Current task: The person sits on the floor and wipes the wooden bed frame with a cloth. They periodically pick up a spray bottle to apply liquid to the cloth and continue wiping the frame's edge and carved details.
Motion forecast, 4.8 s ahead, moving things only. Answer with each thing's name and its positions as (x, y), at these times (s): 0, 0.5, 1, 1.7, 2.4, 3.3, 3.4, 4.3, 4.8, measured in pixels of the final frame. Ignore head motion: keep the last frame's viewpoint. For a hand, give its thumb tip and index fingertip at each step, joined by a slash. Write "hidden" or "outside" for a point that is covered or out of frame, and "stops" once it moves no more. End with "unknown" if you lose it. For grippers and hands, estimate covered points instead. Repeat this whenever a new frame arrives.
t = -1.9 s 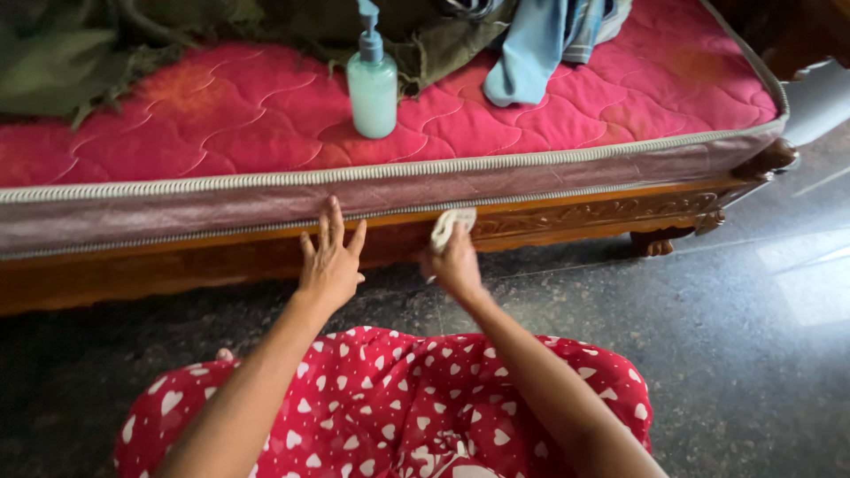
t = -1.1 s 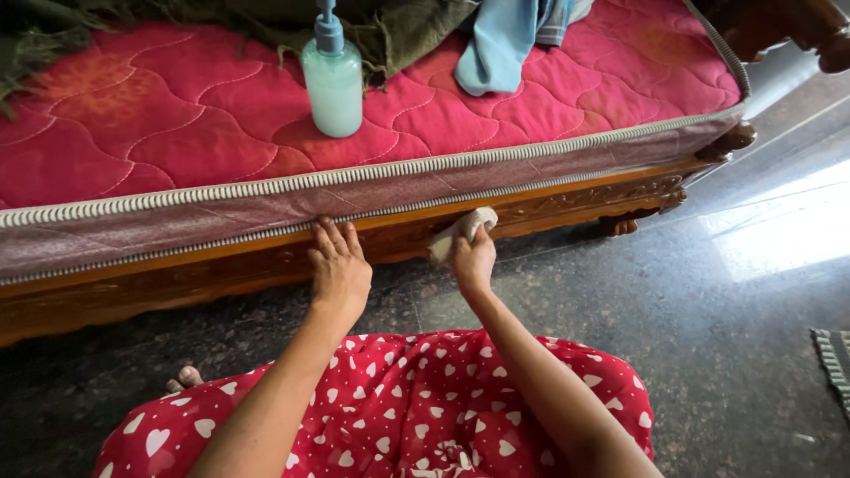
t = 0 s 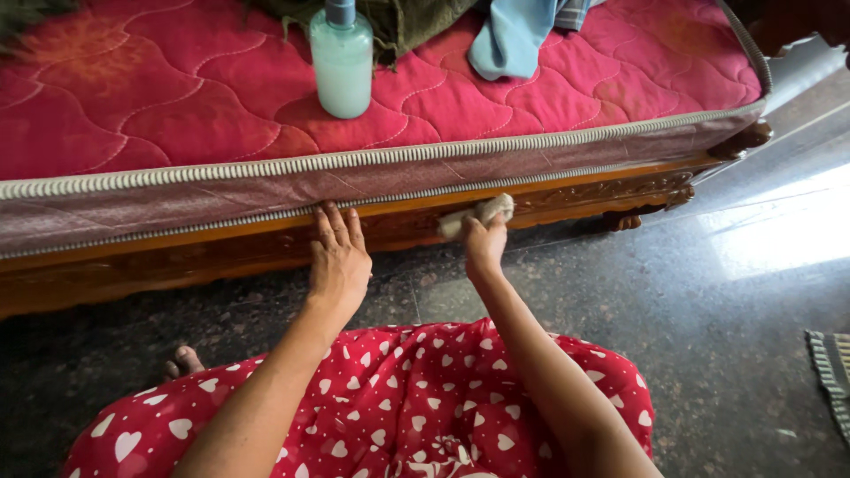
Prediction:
beige cleaning cloth: (477, 215) (490, 208) (512, 206) (506, 221) (507, 180) (639, 161) (650, 164) (605, 193) (677, 191)
left hand: (355, 248)/(348, 201) (354, 246)/(349, 201) (355, 244)/(350, 203) (356, 246)/(351, 205) (439, 245)/(444, 202) (528, 172)/(597, 138) (554, 167)/(618, 135) (580, 157)/(612, 140) (592, 149)/(619, 135)
right hand: (473, 217)/(490, 200) (490, 209)/(503, 196) (509, 206)/(525, 193) (506, 219)/(524, 203) (500, 204)/(502, 173) (620, 187)/(643, 159) (621, 180)/(657, 162) (592, 205)/(611, 188) (658, 188)/(676, 183)

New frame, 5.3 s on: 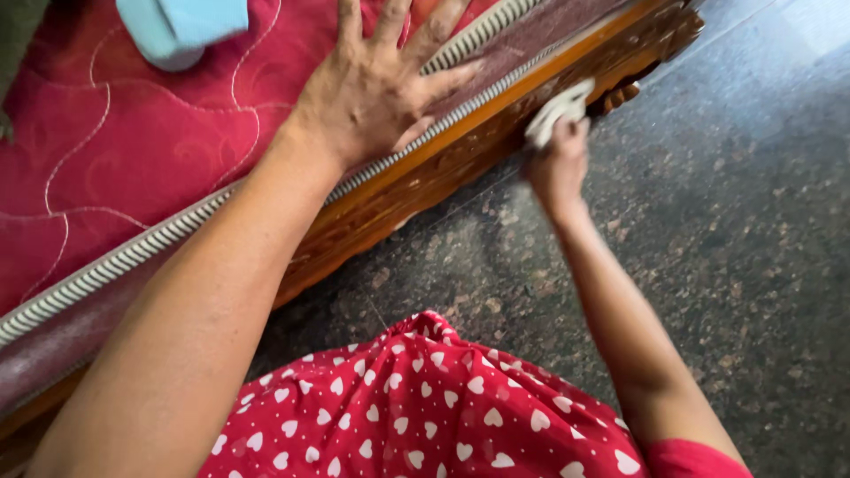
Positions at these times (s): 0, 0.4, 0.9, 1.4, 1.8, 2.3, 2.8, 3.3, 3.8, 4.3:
beige cleaning cloth: (559, 112) (513, 144) (518, 143) (346, 258) (555, 112) (587, 91) (536, 130) (484, 169) (493, 137) (482, 146)
left hand: (441, 114)/(466, 67) (437, 108)/(466, 76) (415, 94)/(455, 76) (402, 80)/(453, 85) (413, 82)/(464, 76) (409, 85)/(462, 78) (398, 83)/(457, 76) (422, 95)/(464, 78) (421, 96)/(463, 79) (413, 83)/(457, 79)
right hand: (554, 133)/(558, 111) (491, 158)/(514, 143) (518, 140)/(533, 125) (336, 274)/(333, 250) (544, 120)/(565, 102) (573, 109)/(582, 92) outside (477, 182)/(481, 166) (500, 168)/(491, 140) (470, 166)/(471, 156)

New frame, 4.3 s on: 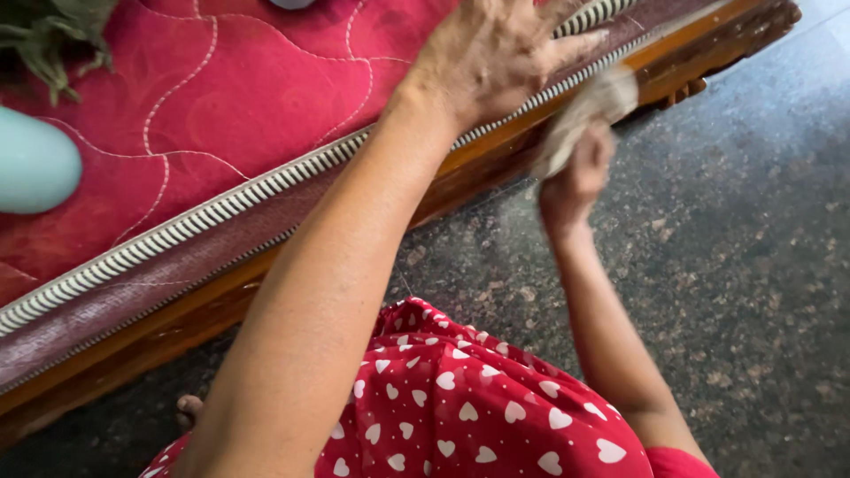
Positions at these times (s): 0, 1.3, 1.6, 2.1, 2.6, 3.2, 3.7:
beige cleaning cloth: (586, 117) (473, 191) (542, 153) (568, 137) (604, 116) (575, 128) (537, 170)
left hand: (555, 34)/(597, 36) (549, 41)/(585, 33) (548, 43)/(579, 29) (549, 53)/(577, 33) (535, 35)/(578, 25) (538, 44)/(575, 29) (538, 41)/(579, 33)
right hand: (567, 137)/(572, 127) (467, 214)/(470, 199) (530, 166)/(539, 153) (548, 160)/(564, 134) (579, 142)/(594, 119) (568, 157)/(586, 111) (538, 174)/(545, 152)

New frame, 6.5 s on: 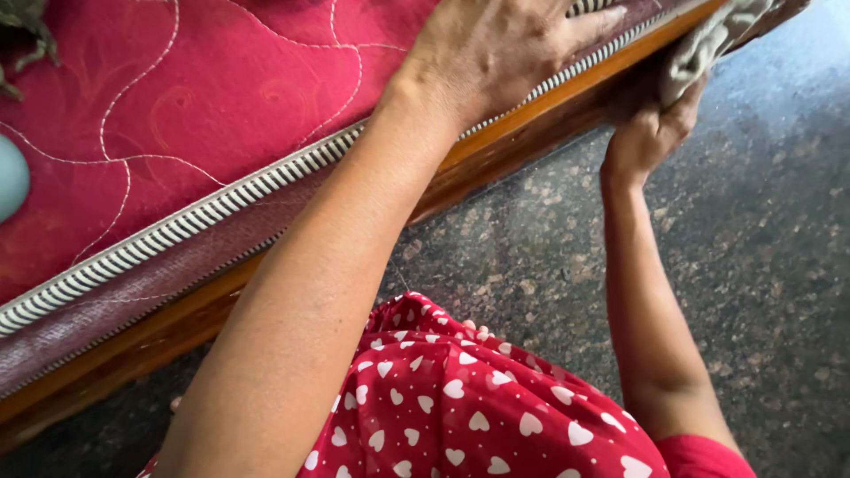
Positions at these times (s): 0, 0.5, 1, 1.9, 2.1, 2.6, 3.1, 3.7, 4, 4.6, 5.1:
beige cleaning cloth: (704, 45) (703, 28) (580, 105) (365, 241) (430, 212) (255, 315) (243, 285) (67, 459) (63, 462) (182, 318) (203, 321)
light blue pump spray bottle: (12, 177) (12, 177) (12, 177) (12, 177) (12, 177) (12, 177) (12, 177) (12, 177) (12, 177) (12, 177) outside
left hand: (566, 18)/(611, 6) (570, 17)/(633, 6) (581, 30)/(628, 18) (270, 409)/(242, 356) outside/(143, 433) (207, 472)/(149, 419) (25, 477)/outside outside outside outside unknown
right hand: (660, 79)/(712, 34) (714, 59)/(718, 13) unknown

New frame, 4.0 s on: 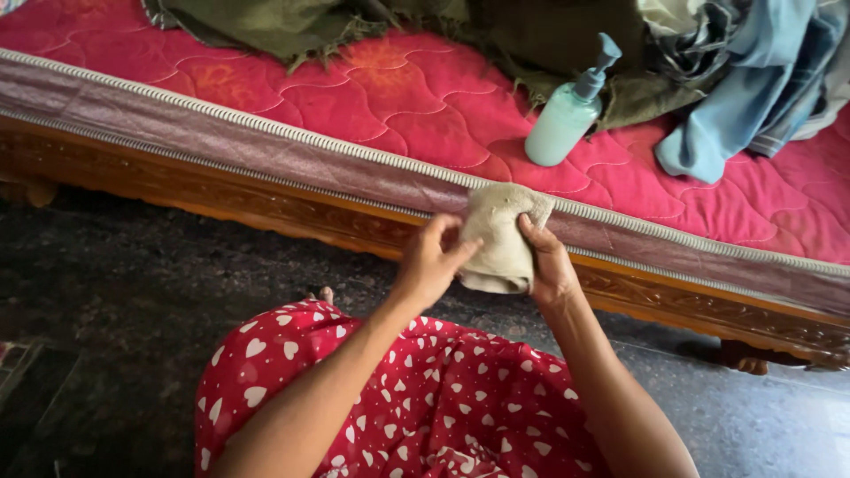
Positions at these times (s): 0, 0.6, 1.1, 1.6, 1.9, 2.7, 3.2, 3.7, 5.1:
beige cleaning cloth: (503, 236) (605, 221) (604, 229) (591, 225) (554, 243) (539, 245) (530, 248) (525, 249) (522, 255)
light blue pump spray bottle: (564, 118) (564, 118) (564, 119) (514, 251) (496, 282) (475, 293) (466, 285) (462, 296) (460, 294)
left hand: (476, 240)/(463, 226) (519, 238)/(505, 221) (611, 156)/(567, 77) (569, 287)/(556, 173) (543, 318)/(525, 178) (533, 281)/(535, 206) (523, 274)/(530, 215) (518, 270)/(532, 221) (517, 266)/(529, 220)
right hand: (523, 217)/(504, 211) (639, 216)/(622, 201) (620, 228)/(617, 214) (607, 220)/(595, 205) (559, 236)/(545, 221) (560, 233)/(539, 227) (553, 234)/(530, 226) (547, 236)/(525, 229) (541, 240)/(520, 231)

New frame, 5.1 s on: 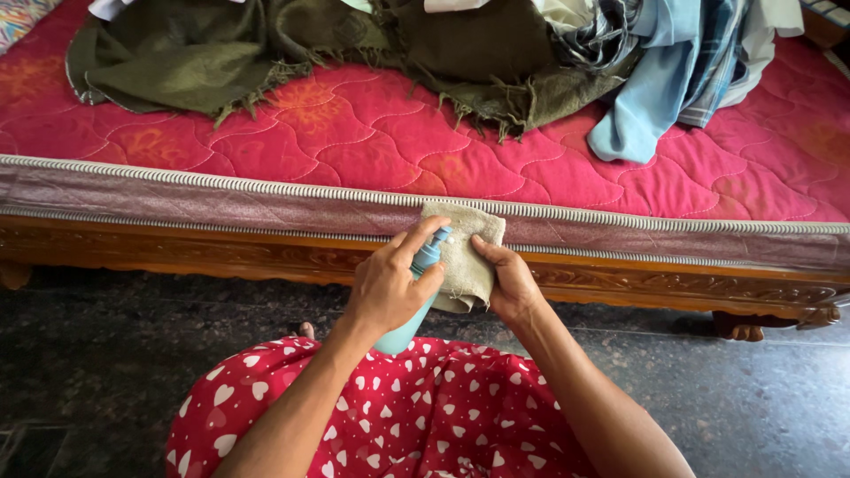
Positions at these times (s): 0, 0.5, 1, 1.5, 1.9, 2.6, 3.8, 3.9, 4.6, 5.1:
beige cleaning cloth: (465, 255) (464, 256) (458, 250) (466, 251) (458, 250) (383, 240) (253, 238) (234, 238) (203, 258) (136, 241)
light blue pump spray bottle: (409, 303) (405, 304) (382, 215) (394, 114) (397, 107) (399, 99) stops
left hand: (440, 267)/(443, 221) (437, 266)/(440, 222) (397, 179)/(348, 117) (413, 78)/(358, 28) (413, 94)/(345, 40) (399, 280)/(383, 269) (274, 220)/(262, 236) (255, 219)/(240, 237) (217, 238)/(201, 244) (144, 211)/(133, 229)
right hand: (478, 237)/(460, 232) (477, 238)/(460, 234) (478, 233)/(464, 227) (481, 243)/(473, 231) (475, 239)/(464, 229) (382, 283)/(381, 250) (423, 218)/(423, 186) (425, 219)/(428, 182) (419, 233)/(419, 189) (385, 211)/(378, 175)

